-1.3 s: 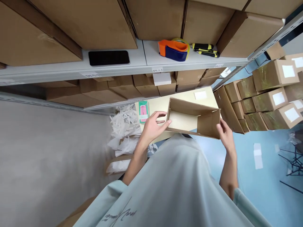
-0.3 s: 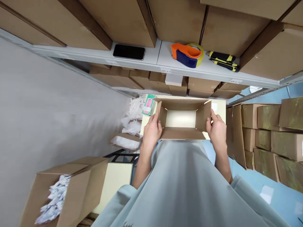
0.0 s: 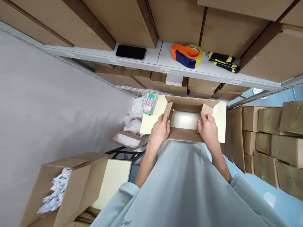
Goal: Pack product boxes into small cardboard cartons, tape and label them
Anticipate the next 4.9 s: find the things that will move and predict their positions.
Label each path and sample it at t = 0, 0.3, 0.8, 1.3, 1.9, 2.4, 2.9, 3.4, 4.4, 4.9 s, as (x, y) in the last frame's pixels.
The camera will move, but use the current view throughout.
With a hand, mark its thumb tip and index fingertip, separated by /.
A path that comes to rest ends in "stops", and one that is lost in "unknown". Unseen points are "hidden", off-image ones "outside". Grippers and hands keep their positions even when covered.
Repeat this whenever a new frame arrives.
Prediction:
small brown cardboard carton: (187, 120) (188, 120) (189, 121) (190, 124) (190, 118) (190, 118) (188, 118) (187, 117) (179, 126) (179, 126)
orange and blue tape dispenser: (186, 55) (186, 55) (186, 55) (186, 55) (186, 55) (186, 55) (186, 55) (186, 55) (182, 53) (183, 68)
left hand: (169, 121)/(167, 110) (177, 123)/(173, 114) (171, 106)/(170, 108) (171, 111)/(169, 107) (174, 110)/(170, 100) (172, 109)/(169, 100) (171, 110)/(168, 102) (170, 109)/(167, 102) (174, 76)/(165, 58) (175, 103)/(172, 94)
right hand: (200, 121)/(200, 113) (197, 128)/(197, 125) (198, 135)/(199, 125) (202, 123)/(214, 113) (206, 114)/(216, 109) (207, 113)/(215, 108) (207, 110)/(214, 104) (206, 110)/(214, 103) (185, 64)/(188, 55) (183, 80)/(186, 72)

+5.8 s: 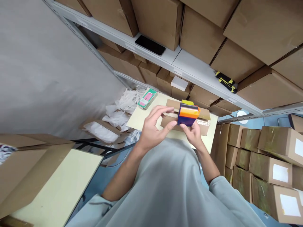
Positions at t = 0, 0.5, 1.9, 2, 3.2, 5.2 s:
small brown cardboard carton: (187, 118) (187, 118) (187, 118) (187, 118) (179, 115) (189, 115)
orange and blue tape dispenser: (188, 113) (192, 119) (196, 127) (197, 124) (179, 109) hidden
left hand: (177, 121)/(175, 111) (190, 126)/(188, 120) (154, 130)/(160, 135) (149, 123)/(152, 127) (162, 111)/(162, 113) (182, 123)/(173, 102)
right hand: (180, 124)/(180, 119) (191, 130)/(191, 130) (197, 136)/(194, 131) (197, 137)/(196, 131) (177, 111)/(185, 116) unknown

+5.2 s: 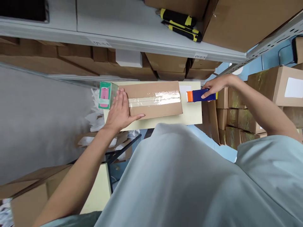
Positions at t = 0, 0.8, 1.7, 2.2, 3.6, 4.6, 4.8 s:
small brown cardboard carton: (151, 100) (156, 102) (154, 104) (154, 101) (140, 107) (142, 105) (142, 104)
orange and blue tape dispenser: hidden (188, 74) (124, 9) stops
left hand: (145, 115)/(125, 90) (160, 109)/(143, 77) (133, 93)/(110, 83) (136, 103)/(131, 107) (115, 99)/(123, 99) (108, 104)/(121, 110) (117, 108)/(115, 107)

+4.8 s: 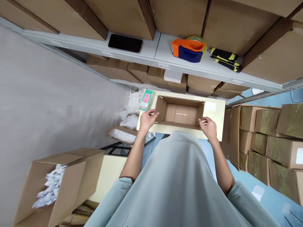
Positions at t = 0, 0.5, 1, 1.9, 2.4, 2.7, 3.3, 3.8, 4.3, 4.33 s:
small brown cardboard carton: (179, 112) (175, 108) (173, 110) (138, 136) (73, 212) outside outside outside outside outside
crumpled white paper wad: hidden hidden hidden hidden hidden hidden hidden hidden (54, 208) (62, 205)
left hand: (159, 112)/(156, 111) (153, 109)/(152, 109) (145, 108)/(141, 102) (122, 154)/(120, 157) outside outside outside outside outside outside
right hand: (200, 119)/(201, 120) (201, 113)/(202, 116) (184, 116)/(193, 111) (169, 127)/(172, 126) (100, 181)/(109, 174) (71, 201)/(81, 192) outside (46, 220)/(51, 216) outside/(31, 226) (35, 225)/(39, 221)

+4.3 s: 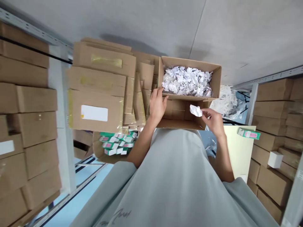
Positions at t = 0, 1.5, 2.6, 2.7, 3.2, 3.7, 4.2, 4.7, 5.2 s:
small brown cardboard carton: (181, 114) (180, 114) (182, 113) (180, 114) (179, 118) (214, 142) (251, 174) (254, 169) (249, 168)
green and pink product box: (249, 134) (249, 134) (249, 134) (249, 134) (249, 134) (249, 134) (249, 134) (249, 134) (243, 131)
crumpled white paper wad: (196, 111) (227, 162) stops
crumpled white paper wad: hidden hidden (184, 112) (224, 154) stops
left hand: (168, 95)/(165, 89) (166, 96)/(165, 91) (168, 96)/(166, 89) (168, 97)/(165, 87) (156, 117)/(154, 114) (196, 135)/(194, 133) (249, 158)/(248, 155) (259, 149)/(254, 147) (240, 136)/(242, 130)
right hand: (202, 115)/(199, 111) (201, 105)/(202, 97) (193, 122)/(193, 106) (197, 120)/(202, 107) (205, 132)/(205, 132) (228, 162)/(226, 162) (247, 194)/(244, 194) (251, 191)/(247, 189) (248, 191)/(245, 190)

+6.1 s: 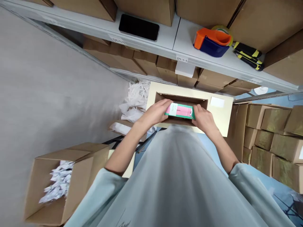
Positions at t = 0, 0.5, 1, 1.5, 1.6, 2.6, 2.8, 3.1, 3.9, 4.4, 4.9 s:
small brown cardboard carton: (181, 109) (181, 109) (181, 109) (182, 115) (179, 118) (74, 221) (73, 225) (79, 216) (80, 217) (81, 214) (81, 214)
green and pink product box: (180, 111) (185, 111) (88, 200) stops
left hand: (165, 115)/(175, 105) (173, 111)/(180, 105) (153, 108)/(151, 106) (153, 119)/(154, 117) (150, 123)/(152, 120) outside outside outside outside outside outside/(57, 226)

